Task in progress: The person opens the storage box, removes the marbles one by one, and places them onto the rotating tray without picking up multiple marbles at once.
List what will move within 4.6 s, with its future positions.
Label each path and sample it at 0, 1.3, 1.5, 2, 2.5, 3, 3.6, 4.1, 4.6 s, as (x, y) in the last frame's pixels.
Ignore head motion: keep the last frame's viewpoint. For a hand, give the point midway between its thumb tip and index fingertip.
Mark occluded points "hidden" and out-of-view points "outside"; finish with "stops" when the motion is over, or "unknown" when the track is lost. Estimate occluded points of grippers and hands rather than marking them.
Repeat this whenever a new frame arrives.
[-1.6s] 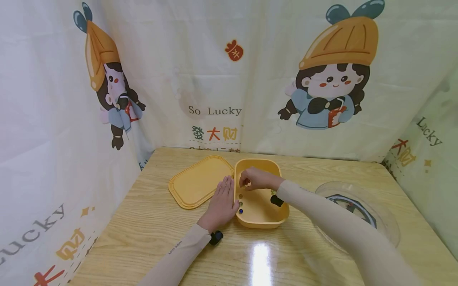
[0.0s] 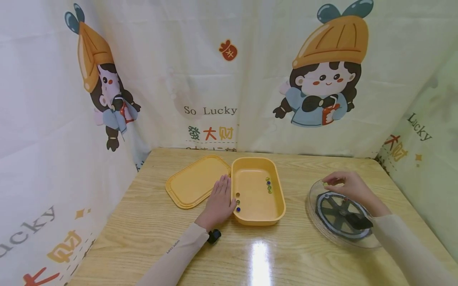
yellow-green glass marble: (325, 184) (321, 207) stops
right hand: (325, 187) (322, 211) (323, 209) (321, 183) (280, 175) (246, 185) (236, 194) (238, 198) (240, 196)

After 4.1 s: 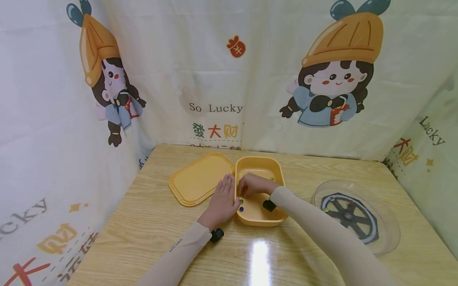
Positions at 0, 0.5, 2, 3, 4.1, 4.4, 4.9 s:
reddish-brown glass marble: (241, 195) (246, 192) (296, 184) (338, 207) (346, 207) (352, 205) hidden
right hand: (242, 197) (244, 195) (296, 190) (341, 213) (347, 211) (336, 195) (292, 185)

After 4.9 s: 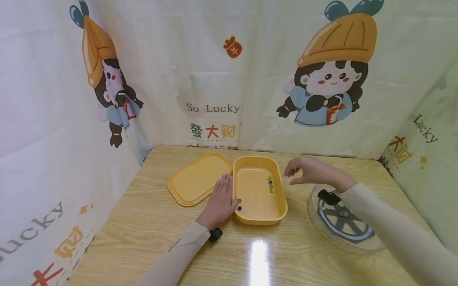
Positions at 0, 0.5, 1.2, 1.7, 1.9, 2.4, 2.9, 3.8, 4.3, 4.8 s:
clear greenish glass marble: (239, 200) (239, 200) (239, 200) (238, 200) (239, 200) (242, 198) (244, 196) (269, 175) (311, 177) (338, 188)
right hand: (289, 183) (255, 190) (239, 201) (239, 202) (239, 202) (241, 203) (246, 199) (268, 180) (312, 181) (340, 192)

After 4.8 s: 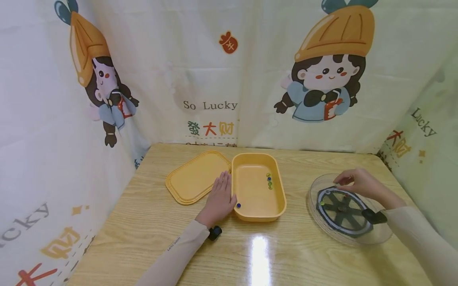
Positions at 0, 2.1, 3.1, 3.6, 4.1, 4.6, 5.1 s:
right hand: (339, 188) (341, 188) (297, 169) (254, 183) (241, 199) (238, 206) (238, 208)

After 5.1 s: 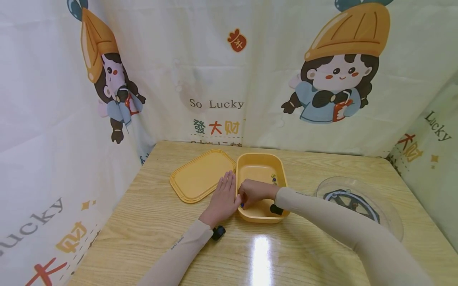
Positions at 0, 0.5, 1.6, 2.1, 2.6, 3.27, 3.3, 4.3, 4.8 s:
dark blue marble: (243, 205) (246, 198) (251, 170) (265, 168) (294, 169) (336, 182) (337, 183) (345, 195) (345, 197)
right hand: (243, 208) (246, 202) (251, 175) (265, 171) (295, 173) (337, 186) (338, 186) (347, 201) (347, 202)

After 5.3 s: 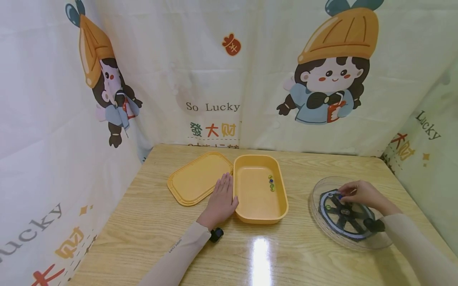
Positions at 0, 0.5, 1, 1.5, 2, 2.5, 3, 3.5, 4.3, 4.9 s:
right hand: (343, 199) (362, 187) (386, 199) (393, 205) stops

